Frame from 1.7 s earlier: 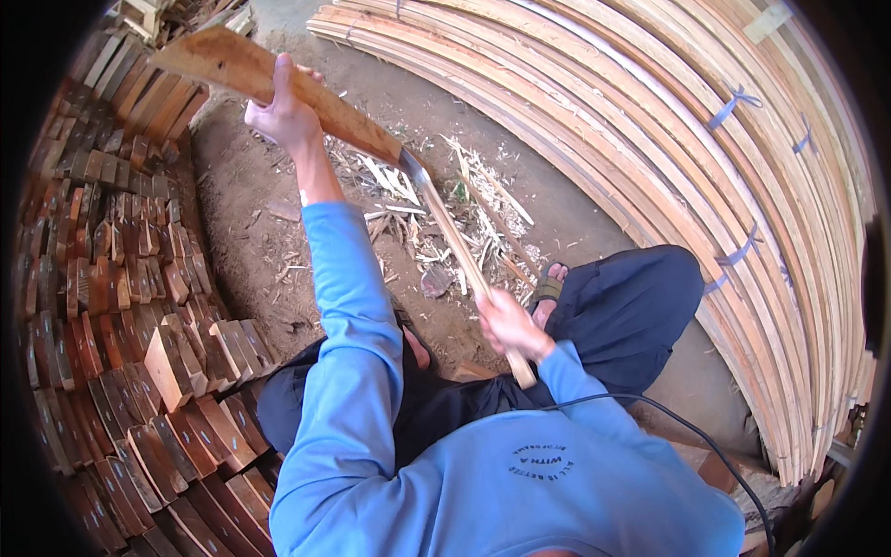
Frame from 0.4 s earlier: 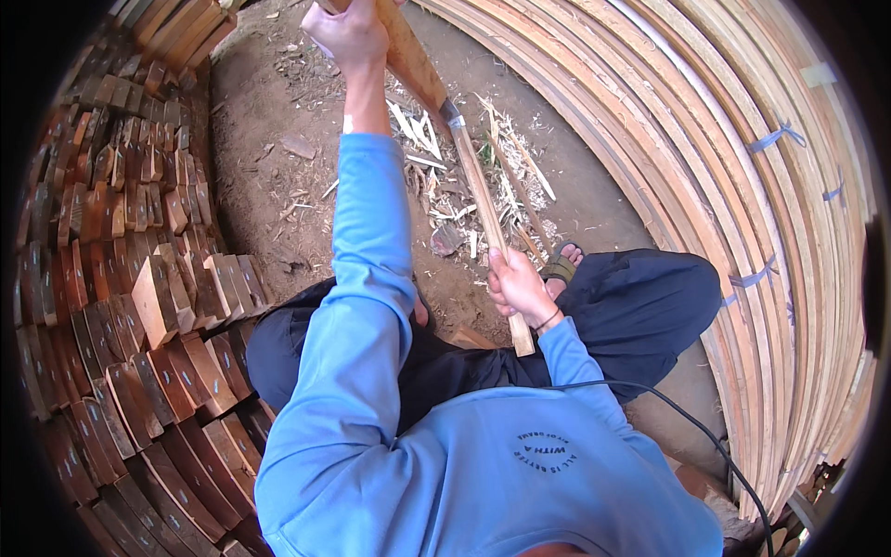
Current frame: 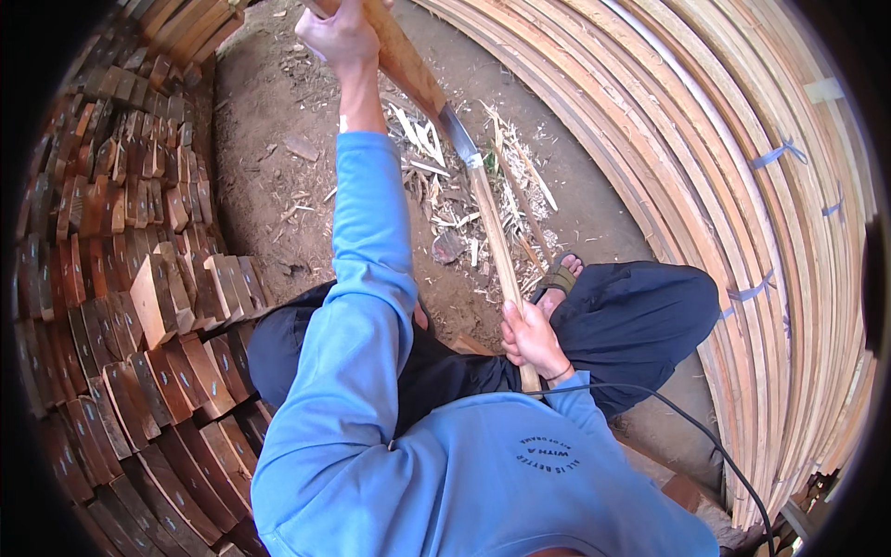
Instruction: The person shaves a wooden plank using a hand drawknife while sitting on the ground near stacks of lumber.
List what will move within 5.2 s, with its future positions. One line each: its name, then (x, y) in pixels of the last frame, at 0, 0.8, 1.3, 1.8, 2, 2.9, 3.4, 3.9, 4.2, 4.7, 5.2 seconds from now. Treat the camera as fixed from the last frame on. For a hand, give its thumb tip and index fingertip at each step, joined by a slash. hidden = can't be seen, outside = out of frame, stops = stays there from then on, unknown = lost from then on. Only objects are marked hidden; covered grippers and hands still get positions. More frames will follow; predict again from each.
short brown wooden plank: (395, 50) (419, 55) (421, 56) (401, 56) (397, 53) (396, 74) (414, 79) (432, 70) (415, 66) (405, 69) (401, 56)
long wooden-handled knife: (494, 234) (493, 219) (492, 205) (494, 224) (496, 221) (494, 225) (488, 217) (491, 204) (484, 204) (489, 222) (488, 224)
right hand: (502, 292)/(503, 311) (502, 279)/(504, 302) (507, 275)/(510, 294) (500, 283)/(503, 300) (506, 286)/(509, 304) (502, 282)/(506, 301) (496, 277)/(498, 294) (498, 271)/(501, 290) (493, 269)/(497, 289) (497, 277)/(501, 298) (496, 283)/(499, 300)

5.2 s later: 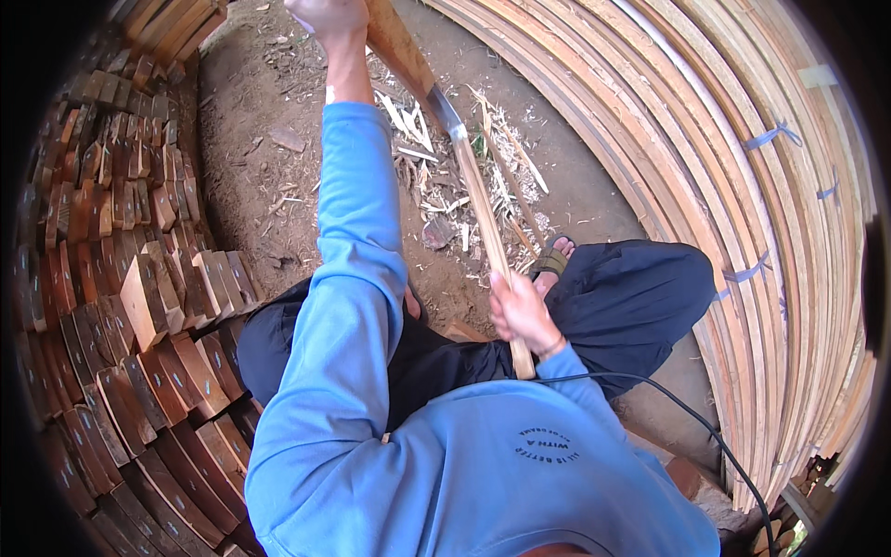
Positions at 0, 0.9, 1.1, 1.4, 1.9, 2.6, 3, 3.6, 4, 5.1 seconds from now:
short brown wooden plank: (391, 39) (385, 37) (403, 42) (415, 38) (388, 37) (403, 39) (410, 38) (402, 38) (403, 37) (423, 42)
long wooden-handled knife: (482, 209) (480, 205) (475, 187) (475, 179) (478, 209) (475, 194) (475, 180) (473, 179) (479, 199) (473, 184)
right hand: (491, 269)/(494, 286) (489, 265)/(492, 285) (486, 255)/(490, 277) (481, 247)/(483, 263) (484, 265)/(488, 286) (481, 249)/(483, 265) (483, 245)/(485, 260) (482, 246)/(486, 268) (484, 260)/(486, 276) (476, 249)/(478, 265)

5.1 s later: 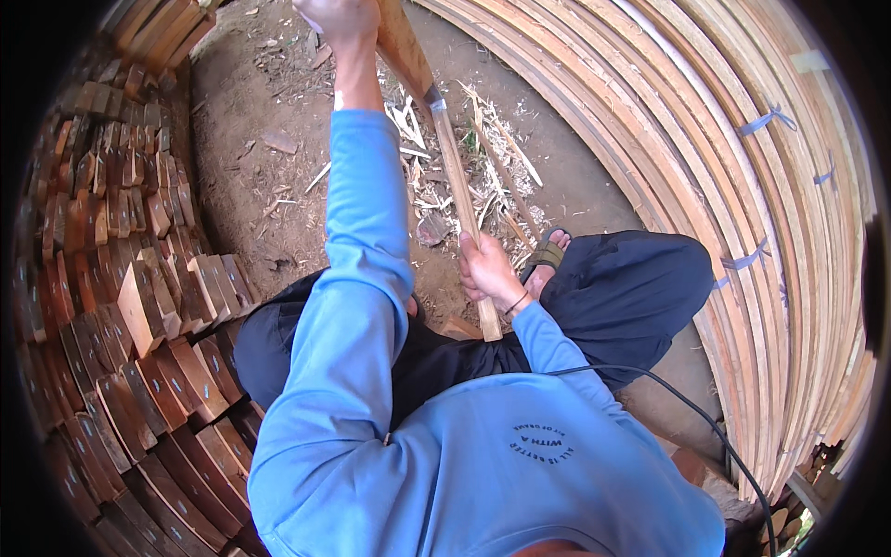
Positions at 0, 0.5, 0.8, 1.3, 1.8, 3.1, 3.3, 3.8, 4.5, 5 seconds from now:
short brown wooden plank: (397, 42) (387, 41) (377, 44) (372, 36) (394, 33) (399, 31) (385, 33) (389, 39) (365, 42) (382, 43)
long wooden-handled knife: (458, 180) (459, 182) (469, 205) (461, 194) (466, 173) (463, 174) (470, 203) (462, 191) (454, 205) (447, 177)
right hand: (465, 245)/(469, 261) (468, 242)/(471, 258) (477, 263)/(482, 279) (477, 258)/(479, 275) (477, 232)/(481, 248) (470, 241)/(473, 255) (478, 261)/(481, 280) (473, 257)/(477, 275) (464, 264)/(469, 283) (453, 239)/(456, 256)

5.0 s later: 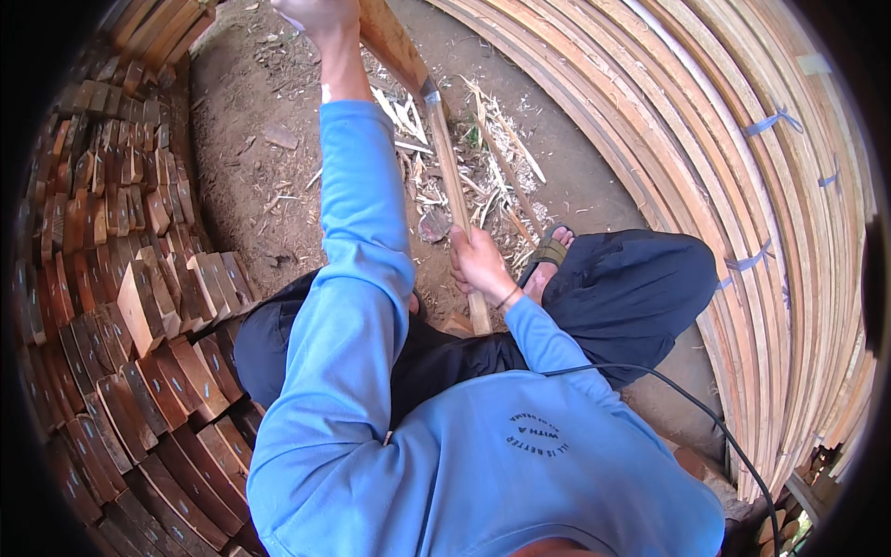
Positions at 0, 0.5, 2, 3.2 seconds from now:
long wooden-handled knife: (451, 174) (464, 204) (464, 180) (456, 171)
right hand: (456, 237)/(459, 254) (470, 263)/(475, 284) (471, 250)/(475, 269) (470, 233)/(470, 247)

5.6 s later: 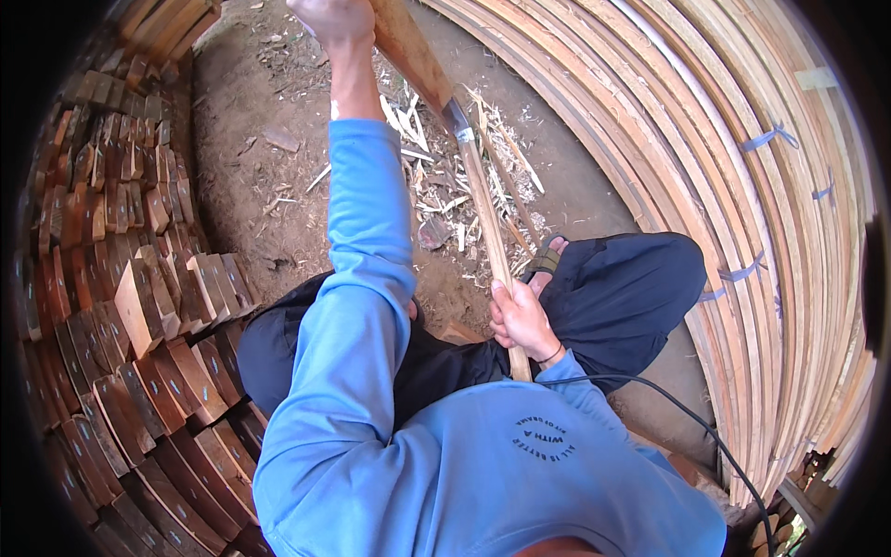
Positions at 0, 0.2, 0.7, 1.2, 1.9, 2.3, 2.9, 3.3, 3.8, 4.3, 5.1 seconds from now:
short brown wooden plank: (405, 46) (402, 39) (436, 40) (415, 31) (393, 30) (401, 29) (409, 33) (394, 36) (404, 32) (406, 31) (460, 57)
long wooden-handled knife: (484, 210) (476, 188) (478, 184) (463, 166) (462, 181) (463, 183) (470, 187) (470, 198) (462, 180) (471, 204) (520, 172)
right hand: (494, 284)/(498, 298) (488, 250)/(493, 267) (483, 243)/(487, 257) (468, 222)/(472, 239) (469, 240)/(473, 258) (470, 244)/(474, 260) (473, 244)/(476, 260) (478, 262)/(480, 278) (468, 244)/(472, 260) (475, 270)/(479, 286) (538, 212)/(534, 224)

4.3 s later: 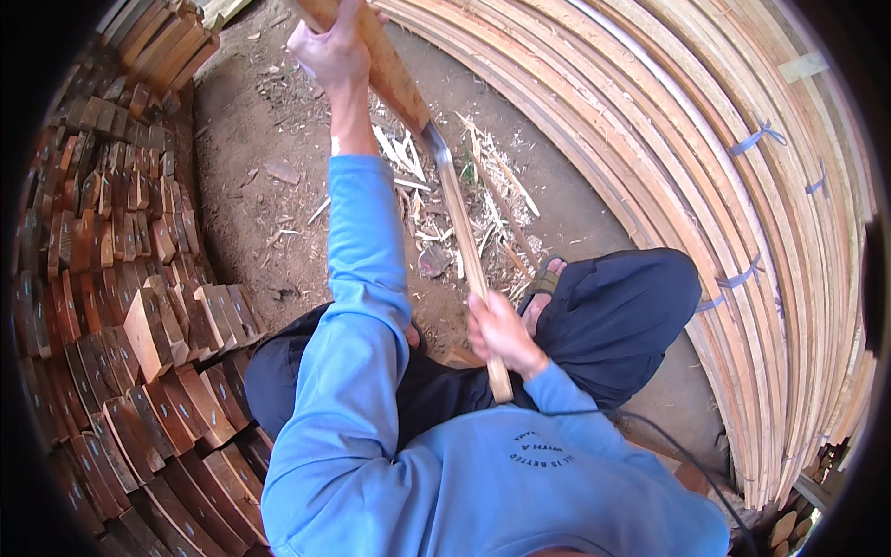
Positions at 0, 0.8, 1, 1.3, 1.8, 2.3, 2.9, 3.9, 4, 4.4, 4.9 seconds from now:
short brown wooden plank: (386, 68) (440, 89) (445, 88) (399, 87) (379, 94) (385, 92) (384, 84) (367, 81) (362, 85) (384, 80) (385, 80)
long wooden-handled knife: (462, 231) (507, 197) (493, 208) (475, 202) (464, 223) (460, 217) (455, 205) (467, 233) (467, 240) (458, 208) (468, 227)
right hand: (470, 296)/(474, 311) (528, 235)/(525, 247) (506, 250)/(503, 260) (488, 246)/(486, 256) (475, 283)/(476, 293) (477, 278)/(481, 294) (469, 266)/(474, 282) (480, 296)/(482, 309) (479, 306)/(482, 320) (474, 285)/(480, 301) (476, 293)/(481, 305)

